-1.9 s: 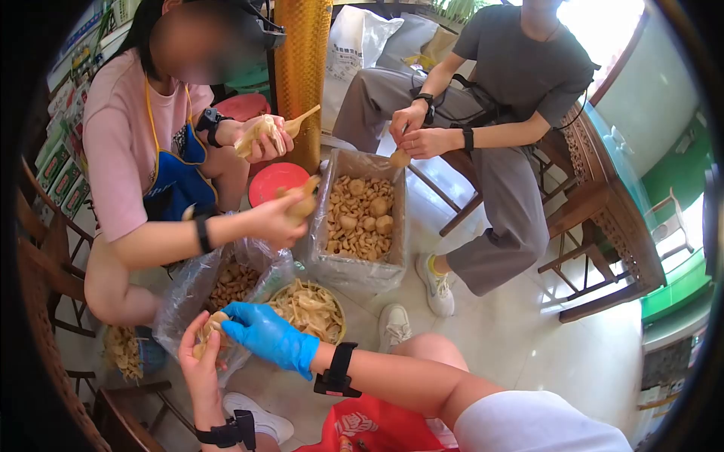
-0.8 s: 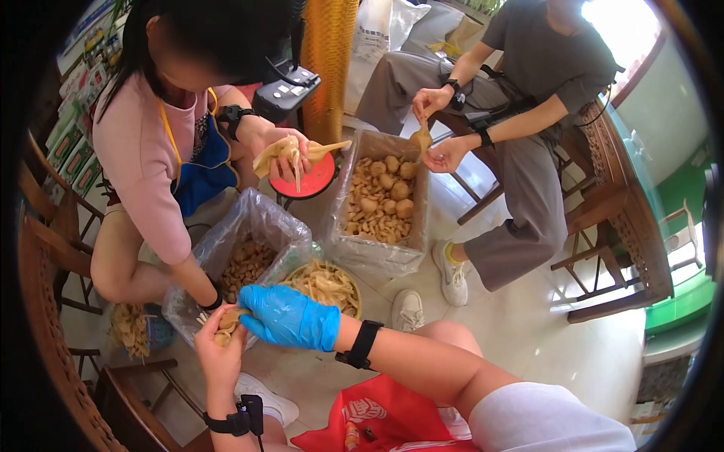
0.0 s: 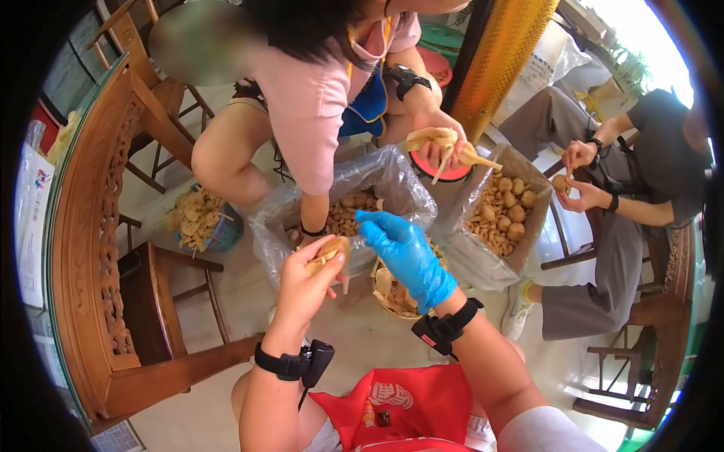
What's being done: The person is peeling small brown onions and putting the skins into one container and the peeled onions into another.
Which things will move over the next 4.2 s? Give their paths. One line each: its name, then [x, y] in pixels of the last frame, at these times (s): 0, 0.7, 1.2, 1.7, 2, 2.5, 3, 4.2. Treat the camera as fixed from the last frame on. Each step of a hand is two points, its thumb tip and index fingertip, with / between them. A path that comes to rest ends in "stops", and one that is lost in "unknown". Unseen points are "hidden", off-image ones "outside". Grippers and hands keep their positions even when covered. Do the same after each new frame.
brown garlic-like bulb with loose skin: [328, 253] [354, 266] [363, 270] [371, 272] [341, 259] [325, 254] [345, 254] [356, 275]
small peeled clove: hidden hidden hidden [401, 262] [433, 238] hidden hidden hidden
left hand: [344, 255]/[340, 239] [374, 271]/[371, 254] [382, 274]/[380, 257] [386, 272]/[390, 265] [358, 258]/[358, 249] [338, 250]/[337, 240] [356, 255]/[352, 248] [364, 267]/[370, 265]
right hand: [366, 232]/[367, 212] [376, 259]/[373, 250] [384, 267]/[377, 258] [395, 246]/[377, 252] [428, 234]/[414, 237] [394, 222]/[395, 207] [369, 259]/[364, 241] [421, 225]/[416, 241]

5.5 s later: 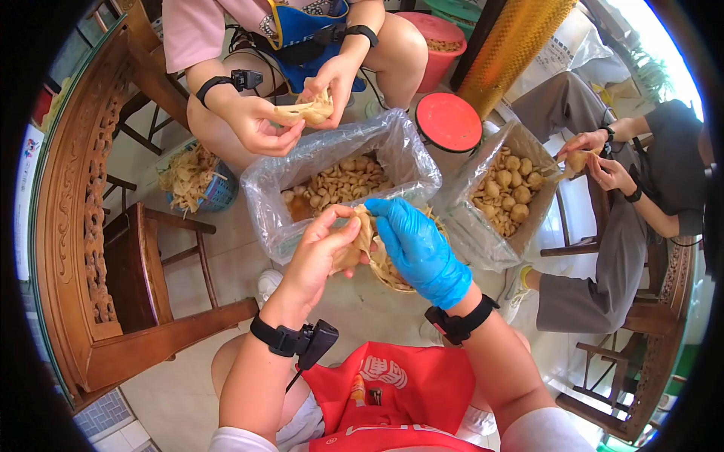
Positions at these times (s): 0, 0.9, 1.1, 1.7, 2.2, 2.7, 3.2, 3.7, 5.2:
brown garlic-like bulb with loose skin: [356, 235] [328, 219] [341, 226] [303, 239] [306, 241] [368, 250] [354, 240] [357, 220] [362, 243]
left hand: [357, 218]/[361, 221] [323, 199]/[332, 198] [339, 199]/[345, 198] [306, 222]/[306, 219] [311, 223]/[306, 215] [369, 246]/[366, 237] [365, 235]/[362, 223] [373, 226]/[369, 215] [348, 233]/[349, 223]
right hand: [376, 232]/[373, 211] [422, 199]/[426, 180] [473, 192]/[465, 187] [586, 228]/[571, 222] [587, 237]/[576, 223] [517, 231]/[513, 225] [382, 249]/[382, 215] [389, 234]/[386, 218] [378, 262]/[384, 266]

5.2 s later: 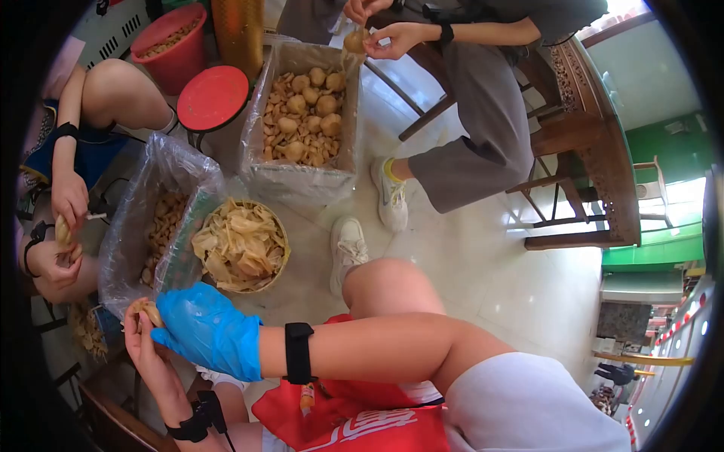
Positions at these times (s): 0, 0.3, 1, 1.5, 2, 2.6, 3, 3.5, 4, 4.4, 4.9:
brown garlic-like bulb with loose skin: [148, 313] [180, 315] [199, 320] [195, 323] [180, 292] [134, 308] [128, 310] [124, 318] [134, 314] [144, 319] [138, 315]
left hand: [138, 311]/[140, 298] [171, 314]/[173, 303] [204, 325]/[198, 313] [192, 332]/[186, 317] [171, 292]/[174, 286] [135, 315]/[134, 314] [129, 312]/[128, 308] [112, 309]/[120, 304] [128, 306]/[136, 305] [143, 303]/[141, 299] [135, 317]/[132, 314]
right hand: [159, 325]/[173, 320] [201, 332]/[205, 323] [224, 321]/[226, 310] [211, 327]/[208, 308] [180, 300]/[190, 287] [148, 315]/[155, 312] [138, 310]/[148, 313] [129, 303]/[118, 279] [143, 316]/[131, 297] [156, 321]/[154, 307] [156, 314]/[154, 308]

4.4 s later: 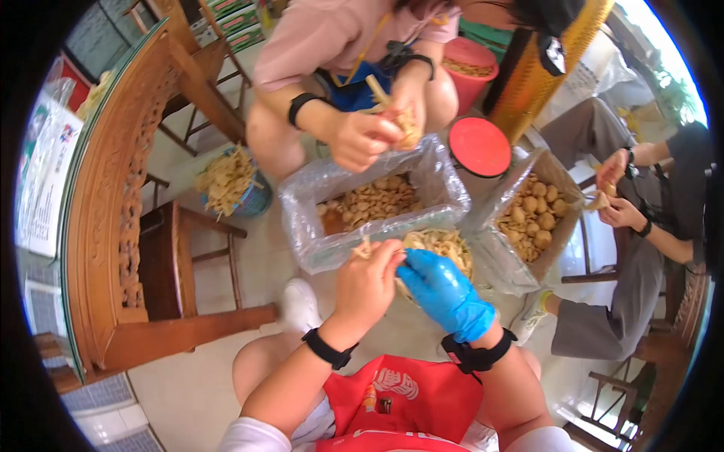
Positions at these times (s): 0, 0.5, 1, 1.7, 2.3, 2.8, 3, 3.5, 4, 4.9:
brown garlic-like bulb with loose skin: [388, 260] [380, 252] [386, 258] [388, 258] [375, 247] [385, 253] [383, 255] [389, 278] [377, 271] [375, 293]
small peeled clove: hidden hidden [398, 254] [435, 236] hidden hidden hidden hidden hidden hidden
left hand: [404, 252]/[402, 248] [386, 253]/[385, 248] [385, 245]/[390, 248] [392, 248]/[392, 250] [374, 235]/[376, 237] [383, 241]/[385, 244] [383, 242]/[385, 247] [395, 263]/[392, 265] [380, 255]/[383, 262] [365, 271]/[367, 253]
right hand: [405, 273]/[404, 261] [398, 266]/[395, 259] [412, 255]/[409, 258] [430, 234]/[424, 236] [415, 237]/[418, 220] [389, 264]/[392, 249] [389, 266]/[391, 254] [394, 276]/[398, 278] [394, 283]/[394, 275] [406, 299]/[404, 292]

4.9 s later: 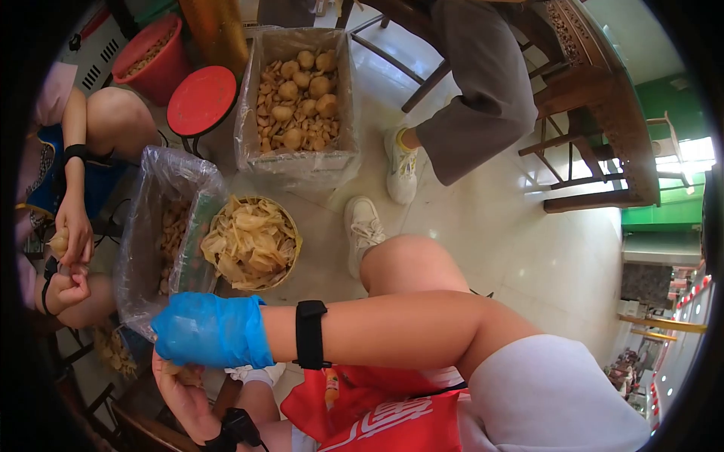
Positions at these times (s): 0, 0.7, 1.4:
brown garlic-like bulb with loose skin: [179, 367] [154, 364] [141, 350]
left hand: [165, 352]/[159, 332] [131, 354]/[136, 342] [124, 344]/[135, 335]
right hand: [182, 362]/[181, 354] [151, 286]/[151, 293] [148, 297]/[128, 285]

